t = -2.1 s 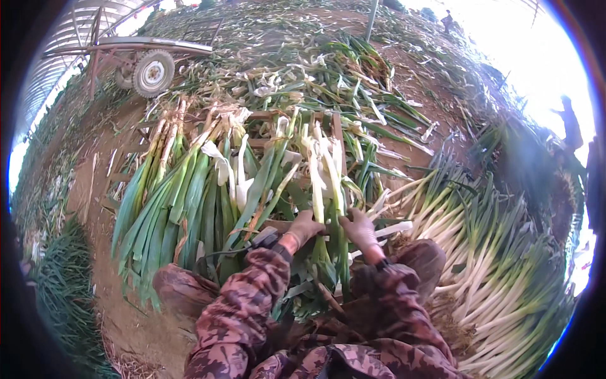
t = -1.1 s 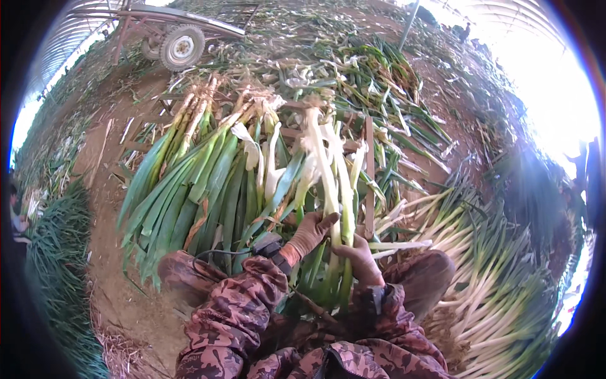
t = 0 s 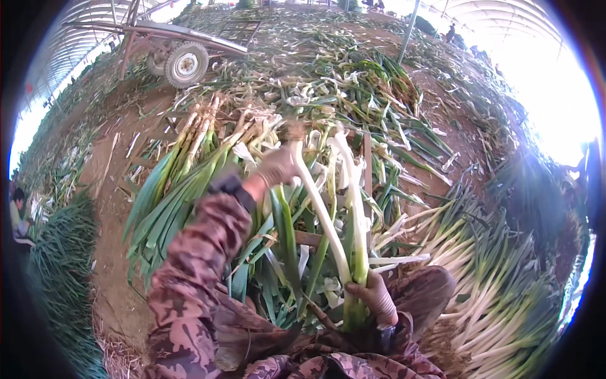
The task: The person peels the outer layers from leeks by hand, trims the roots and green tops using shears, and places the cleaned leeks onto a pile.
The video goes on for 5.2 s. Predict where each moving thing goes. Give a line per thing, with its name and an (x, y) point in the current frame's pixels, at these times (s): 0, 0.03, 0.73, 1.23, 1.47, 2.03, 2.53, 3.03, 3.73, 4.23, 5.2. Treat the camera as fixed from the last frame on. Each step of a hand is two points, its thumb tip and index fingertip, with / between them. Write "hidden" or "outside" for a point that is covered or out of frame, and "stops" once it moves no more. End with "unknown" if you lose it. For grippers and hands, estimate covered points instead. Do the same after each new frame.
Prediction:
pair of peeled white leeks: (346, 244) (343, 242) (335, 256) (329, 257) (358, 245) (372, 223) (328, 188) (409, 252) hidden hidden hidden
clump of white leek peelings: hidden hidden hidden hidden hidden (293, 176) (293, 176) (293, 176) (293, 176) (292, 174) (344, 105)
left hand: (312, 171)/(304, 161) (321, 179)/(312, 167) (272, 141)/(274, 140) (261, 144)/(265, 145) (277, 157)/(270, 140) (316, 206)/(315, 200) (334, 142)/(342, 160) (397, 282)/(392, 273) (298, 192)/(275, 164) (291, 191)/(253, 167) (310, 133)/(314, 120)
right hand: (347, 287)/(348, 273) (344, 286)/(345, 272) (352, 308)/(345, 294) (346, 313)/(340, 298) (366, 305)/(354, 290) (377, 284)/(362, 267) (353, 260)/(369, 228) (433, 259)/(434, 227) unknown

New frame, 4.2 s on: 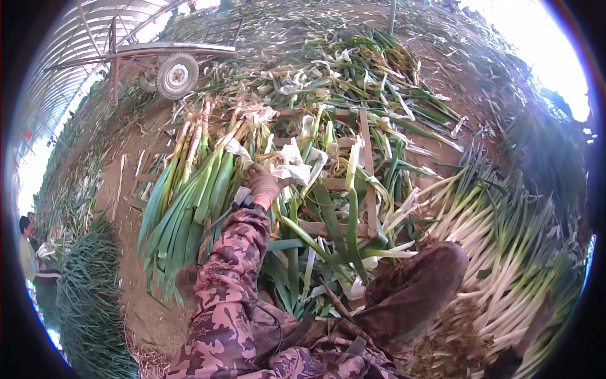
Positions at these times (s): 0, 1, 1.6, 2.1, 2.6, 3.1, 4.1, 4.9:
clump of white leek peelings: (286, 166) (320, 87) hidden hidden hidden hidden hidden hidden
left hand: (291, 182)/(250, 164) (295, 121)/(297, 108) (314, 286)/(299, 266) (322, 294)/(319, 285) (270, 258)/(262, 254) (292, 231)/(288, 222) (279, 255)/(283, 257) (308, 261)/(307, 249)
right hand: (548, 293)/(560, 285) (442, 192)/(441, 190) (358, 266)/(358, 270) (364, 234)/(364, 233) (400, 187)/(407, 187) (372, 233)/(381, 230) (334, 301)/(340, 297) (414, 161)/(408, 163)

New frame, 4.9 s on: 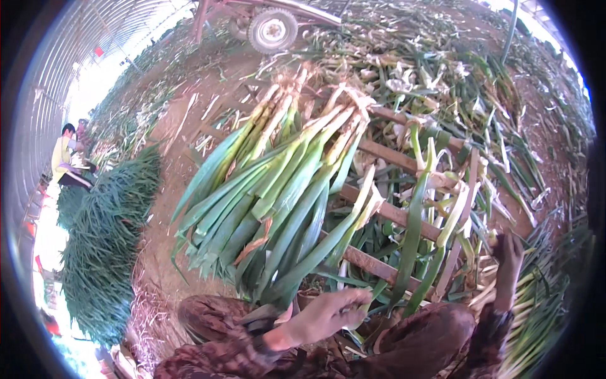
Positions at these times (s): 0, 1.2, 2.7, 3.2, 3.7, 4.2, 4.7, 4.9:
bunch of thick unpeeled leeks: (305, 171) (383, 216) (398, 233) stops
bunch of leafy unpeeled leeks: (251, 156) (251, 156) (274, 168) (331, 174) (343, 187) stops
pair of unpeeled leeks: hidden hidden hidden hidden (285, 156) (306, 153) (316, 170) (316, 170)
pair of slim unpeeled leeks: (232, 147) (232, 147) (232, 147) (232, 147) (232, 147) (232, 147) (244, 148) (251, 154)
left hand: (367, 315)/(370, 297) (367, 243)/(365, 228) (267, 188)/(260, 184) (308, 201)/(300, 187) (265, 182)/(260, 170) (322, 162)/(314, 151) (247, 154)/(224, 142) (255, 159)/(240, 156)
right hand: (505, 237)/(499, 235) (389, 261)/(391, 252) (282, 181)/(290, 178) (356, 218)/(370, 206) (332, 257)/(345, 249) (336, 259)/(351, 250) (327, 264)/(343, 253) (326, 259)/(341, 250)

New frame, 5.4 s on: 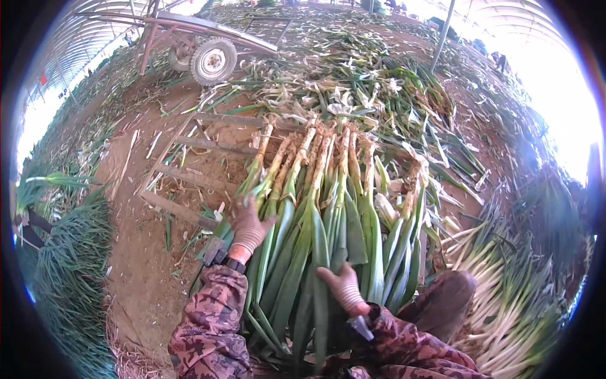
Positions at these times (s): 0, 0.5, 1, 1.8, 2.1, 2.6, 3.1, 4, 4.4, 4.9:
metal trimming tool: hidden hidden hidden hidden hidden hidden hidden (467, 308) (364, 307) (396, 285)
pair of slim unpeeled leeks: (256, 189) (248, 195) (241, 195) stops
left hand: (273, 222)/(252, 197) (261, 226)/(257, 208) (329, 279)/(339, 258) (331, 345)/(329, 324) (144, 338)/(139, 313) (123, 374)/(113, 363) (403, 329)/(402, 326) (384, 335)/(379, 324) (367, 309)/(367, 303) (368, 254)/(362, 243)
right hand: (320, 269)/(327, 261) (384, 294)/(395, 280) (385, 247)/(401, 241) (382, 275)/(389, 257) (356, 366)/(353, 358) (369, 343)/(370, 323) (374, 341)/(374, 329) (466, 320)/(468, 307) (371, 348)/(379, 325) (389, 315)/(398, 293)

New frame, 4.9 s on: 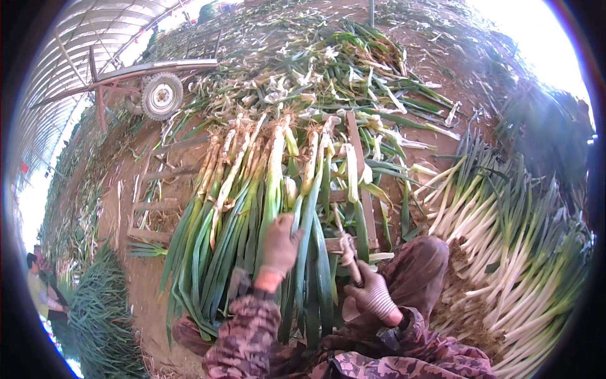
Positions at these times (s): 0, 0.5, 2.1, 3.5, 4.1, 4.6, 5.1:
metal trimming tool: (348, 254) (350, 265) (341, 185) (347, 255) (335, 192) (298, 219) (317, 251)
bunch of thick unpeeled leeks: (305, 204) (335, 226) (335, 224) (325, 220) (329, 223) (316, 211) (316, 211)
thick broad-leaved leek: (273, 189) (273, 189) (273, 189) (273, 189) (273, 189) (273, 198) (293, 205)
left hand: (303, 229)/(295, 219) (338, 255)/(321, 246) (329, 248)/(325, 245) (329, 253)/(326, 240) (324, 250)/(323, 240) (274, 224)/(264, 212) (298, 234)/(287, 218)
right hand: (347, 288)/(355, 262) (348, 295)/(360, 264) (347, 203)/(352, 194) (357, 279)/(360, 252) (341, 204)/(346, 195) (305, 246)/(308, 216) (327, 279)/(333, 245)

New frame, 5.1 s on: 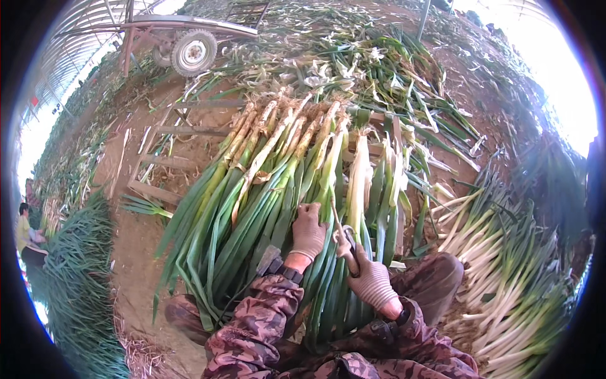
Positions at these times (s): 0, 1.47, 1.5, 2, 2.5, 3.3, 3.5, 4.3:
metal trimming tool: (345, 246) (350, 229) (352, 236) (345, 206) (331, 200) (333, 147) (339, 149) (368, 199)
bunch of thick unpeeled leeks: (358, 210) (358, 210) (358, 210) (371, 211) (390, 193) stops
thick broad-leaved leek: (325, 194) (330, 193) (333, 193) (371, 211) (398, 188) stops
slim pale leek: (313, 166) (313, 166) (313, 166) (313, 166) (318, 155) (321, 147) (323, 153) (346, 192)
left hand: (326, 225)/(319, 206) (338, 222)/(312, 209) (338, 222)/(313, 210) (359, 248)/(348, 240) (310, 188)/(310, 179) (326, 181)/(311, 167) (331, 185)/(312, 173) (346, 225)/(331, 223)
right hand: (350, 276)/(361, 243) (356, 251)/(361, 227) (357, 264)/(362, 238) (350, 236)/(355, 206) (337, 224)/(341, 202) (333, 164)/(341, 153) (340, 165)/(348, 153) (362, 226)/(371, 199)

